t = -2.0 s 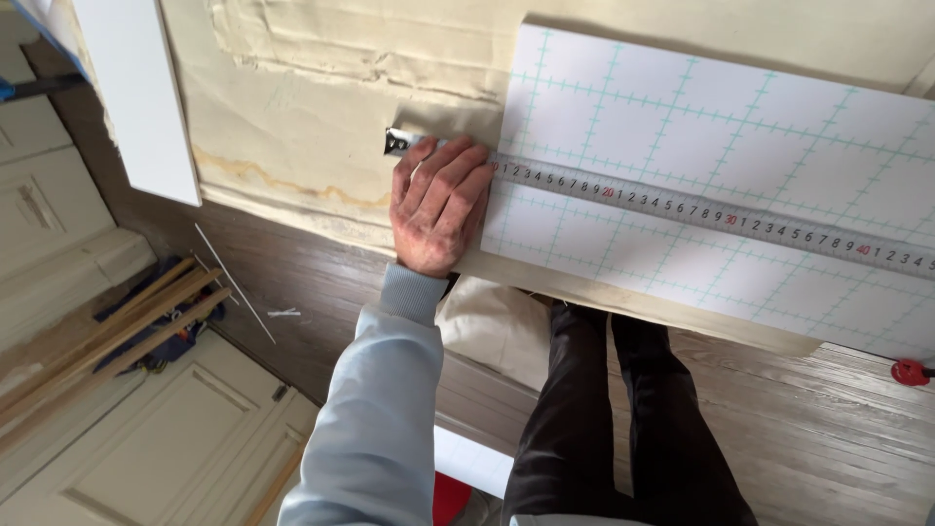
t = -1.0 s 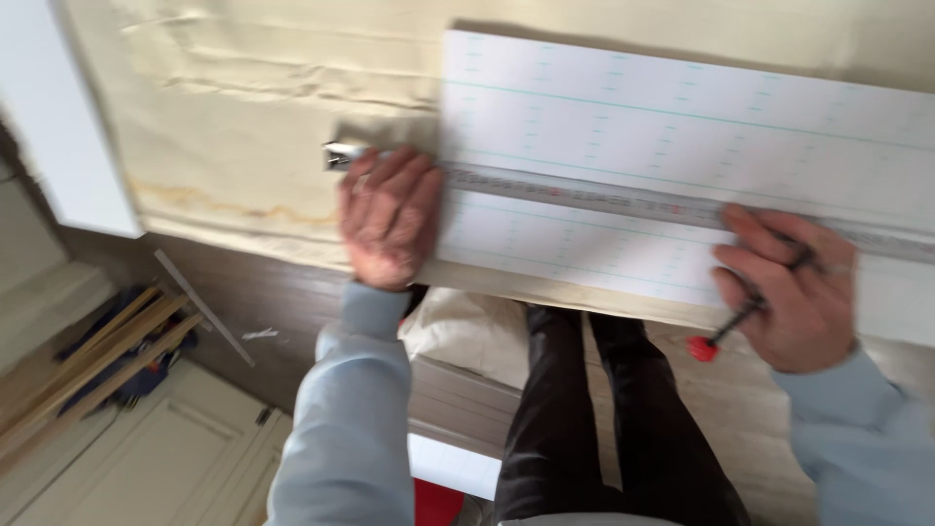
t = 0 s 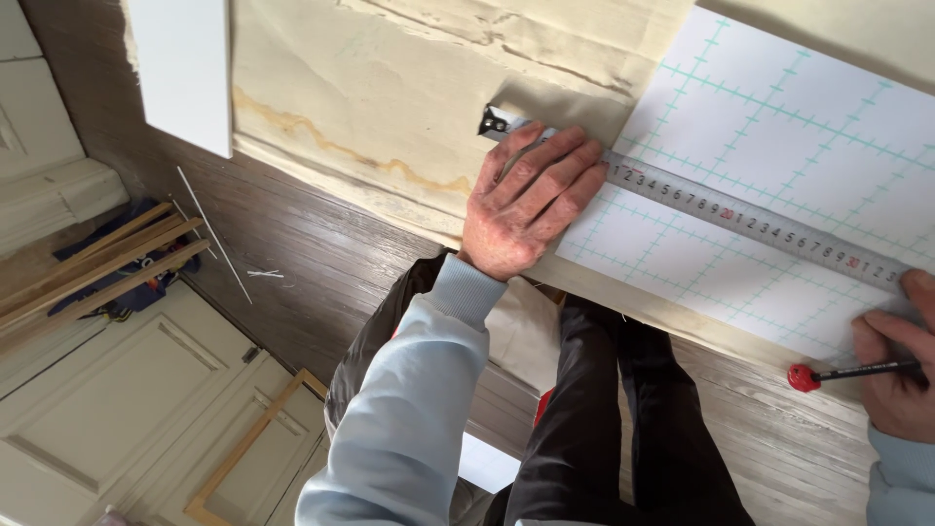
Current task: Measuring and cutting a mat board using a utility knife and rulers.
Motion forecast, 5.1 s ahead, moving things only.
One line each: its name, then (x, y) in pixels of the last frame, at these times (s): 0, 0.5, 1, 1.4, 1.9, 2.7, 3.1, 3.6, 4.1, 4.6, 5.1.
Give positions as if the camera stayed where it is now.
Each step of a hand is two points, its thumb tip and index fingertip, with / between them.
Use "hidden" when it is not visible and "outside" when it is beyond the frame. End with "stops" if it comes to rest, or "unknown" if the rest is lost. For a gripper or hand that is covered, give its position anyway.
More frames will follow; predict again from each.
tape measure with blue case: (818, 248) (817, 256) (866, 269) (900, 281) (898, 272) (890, 260) (890, 259) (891, 259) (889, 259) (892, 256) (897, 249)
black pencil with red topper: (874, 368) (887, 363) (882, 358) outside outside outside outside outside outside outside outside
left hand: (590, 186)/(602, 166) (583, 185)/(605, 160) (813, 294)/(862, 261) (821, 290)/(871, 258) (833, 318)/(894, 257) (810, 330)/(902, 247) (810, 331)/(902, 249) (811, 331)/(902, 248) (811, 331)/(904, 248) (822, 335)/(885, 244) (829, 356)/(902, 257)
right hand: (854, 330)/(879, 320) (848, 321)/(866, 316) (855, 308)/(869, 307) outside outside outside outside outside outside outside outside

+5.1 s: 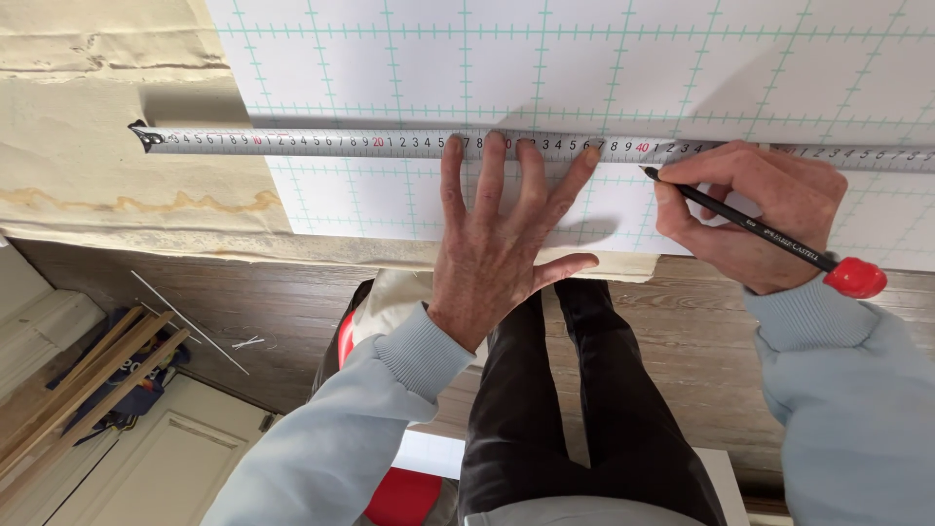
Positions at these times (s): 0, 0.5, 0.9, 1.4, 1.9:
left hand: (605, 267)/(594, 155) (603, 262)/(593, 154) (602, 259)/(592, 154) (602, 259)/(592, 154) (598, 249)/(593, 154)

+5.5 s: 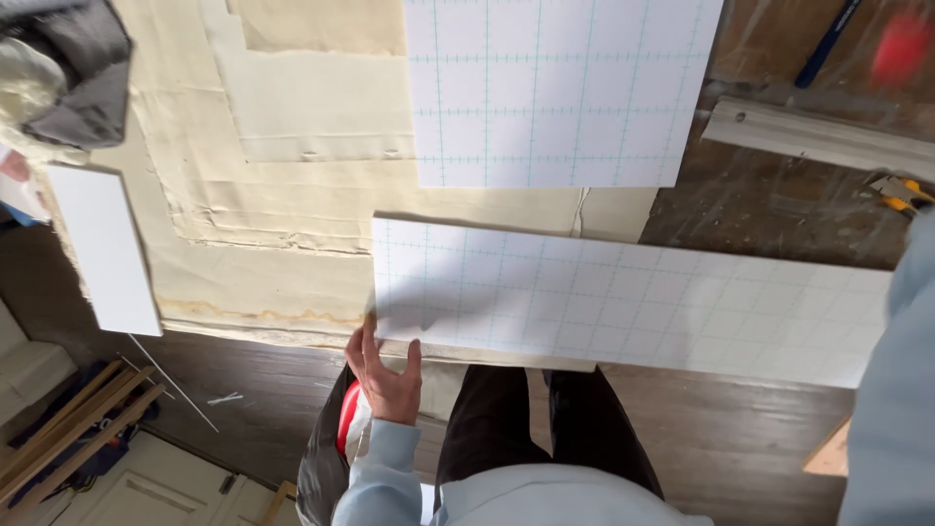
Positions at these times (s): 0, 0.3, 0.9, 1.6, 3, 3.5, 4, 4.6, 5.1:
black pencil with red topper: (906, 41) (682, 317) outside (895, 463) outside outside outside outside outside
long white gridded mat board: (687, 307) (719, 335) (865, 291) outside (933, 305) outside (896, 274) (862, 285) (865, 286)
left hand: (419, 344)/(371, 314) (525, 392)/(527, 376) (711, 374)/(684, 320) outside (919, 386)/outside (934, 384)/outside outside outside outside
right hand: (821, 99)/(815, 100) (661, 293)/(672, 269) outside (912, 437)/(920, 455) outside outside outside outside outside

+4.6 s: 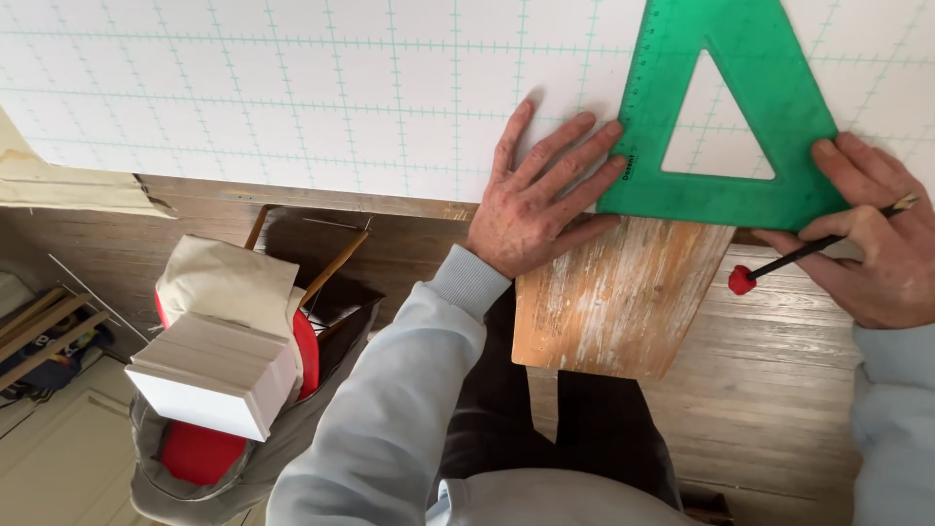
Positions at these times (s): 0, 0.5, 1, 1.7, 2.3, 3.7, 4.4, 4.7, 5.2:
black pencil with red topper: (821, 243) (813, 244) (812, 240) (810, 238) (858, 239) (861, 272) (846, 272) (851, 265) outside
green triangular set square: (716, 124) (705, 121) (694, 118) (694, 117) (769, 104) (757, 118) (711, 121) (715, 115) (767, 1)
left hand: (613, 225)/(624, 162) (613, 222)/(620, 163) (612, 224)/(621, 153) (613, 224)/(623, 154) (618, 221)/(628, 155) (616, 214)/(623, 148) (611, 213)/(621, 148) (610, 212)/(621, 148) (610, 204)/(628, 142)
right hand: (765, 235)/(819, 227) (767, 232)/(812, 216) (765, 235)/(803, 211) (769, 231)/(802, 207) (792, 240)/(823, 218) (836, 250)/(848, 254) (834, 248)/(849, 256) (838, 250)/(849, 252) (924, 167)/outside

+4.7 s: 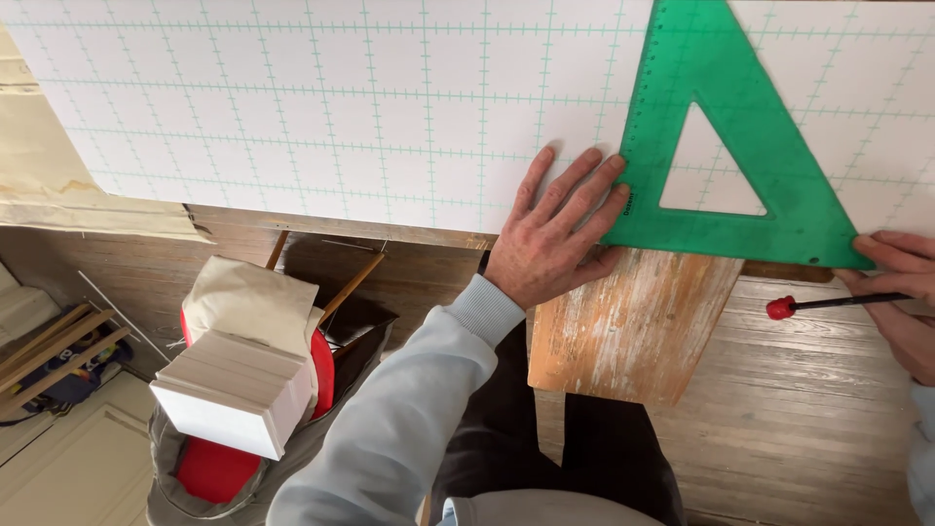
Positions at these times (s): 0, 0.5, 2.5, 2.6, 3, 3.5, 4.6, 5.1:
black pencil with red topper: (855, 301) outside outside outside hidden hidden hidden hidden
green triangular set square: (709, 168) (708, 163) (709, 158) (710, 160) (705, 158) (703, 152) (678, 144) (675, 147)
aluminium straightedge ruler: hidden hidden hidden hidden (555, 129) (575, 93) stops
right hand: (845, 283)/(856, 286) (926, 206)/outside (664, 244)/(711, 131) (663, 246)/(707, 133) (658, 251)/(712, 133) (660, 244)/(709, 120) (634, 241)/(685, 117) (636, 242)/(684, 119)

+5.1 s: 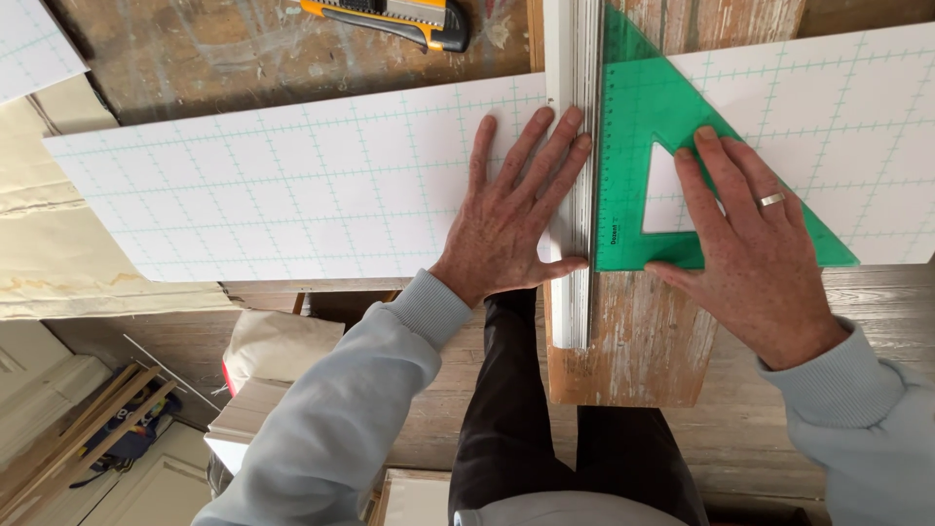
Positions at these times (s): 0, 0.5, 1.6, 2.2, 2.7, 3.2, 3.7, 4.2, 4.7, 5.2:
green triangular set square: (679, 184) (686, 182) (691, 182) (681, 188) (674, 185) (671, 181) (671, 182) (672, 183) (698, 185) (709, 189)
aluminium straightedge ruler: (573, 155) (577, 150) (577, 151) (559, 154) (553, 155) (550, 154) (552, 154) (551, 155) (568, 153) (580, 163)
left hand: (596, 278)/(586, 136) (596, 281)/(590, 135) (618, 267)/(621, 152) (596, 261)/(618, 157) (602, 290)/(613, 152) (598, 269)/(609, 147) (603, 270)/(611, 152) (609, 272)/(616, 152) (637, 265)/(647, 155) (633, 268)/(651, 152)
right hand: (656, 275)/(683, 160) (658, 277)/(692, 157) (665, 271)/(694, 154) (662, 274)/(688, 159) (654, 277)/(683, 157) (649, 271)/(684, 153) (647, 270)/(683, 155) (651, 272)/(687, 153) (852, 287)/(859, 220) (885, 258)/(884, 247)

